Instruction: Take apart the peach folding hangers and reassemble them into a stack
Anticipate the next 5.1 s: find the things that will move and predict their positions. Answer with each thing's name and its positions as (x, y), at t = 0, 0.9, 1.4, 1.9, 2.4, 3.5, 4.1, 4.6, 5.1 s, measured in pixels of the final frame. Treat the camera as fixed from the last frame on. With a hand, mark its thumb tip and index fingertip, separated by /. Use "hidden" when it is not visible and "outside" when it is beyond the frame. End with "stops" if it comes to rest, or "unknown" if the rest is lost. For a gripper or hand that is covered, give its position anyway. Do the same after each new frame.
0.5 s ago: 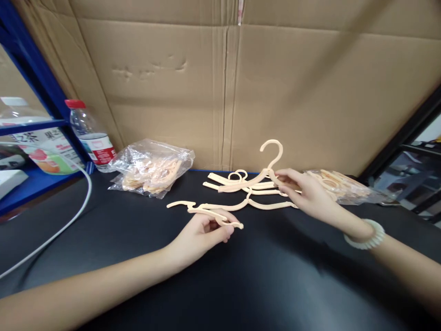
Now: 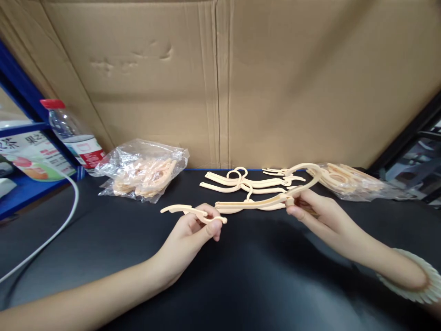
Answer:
peach folding hanger with hook: (288, 196) (294, 208) (294, 214) (288, 221) (282, 212) (259, 208) (250, 205) (248, 201) (247, 199)
peach curved hanger end piece: (193, 212) (192, 201) (193, 203) (195, 207) (187, 208) (182, 231) (183, 212) (184, 208) (183, 207)
left hand: (224, 219)/(219, 227) (211, 214)/(205, 215) (215, 216)/(204, 221) (217, 227)/(201, 226) (218, 221)/(200, 225) (231, 292)/(255, 259) (236, 285)/(241, 234) (233, 281)/(244, 229) (233, 279)/(245, 231)
right hand: (289, 206)/(291, 211) (297, 214)/(290, 211) (294, 217)/(286, 218) (294, 222)/(283, 226) (288, 223)/(288, 221) (267, 218)/(264, 219) (273, 214)/(264, 208) (276, 208)/(266, 204) (276, 208)/(265, 204)

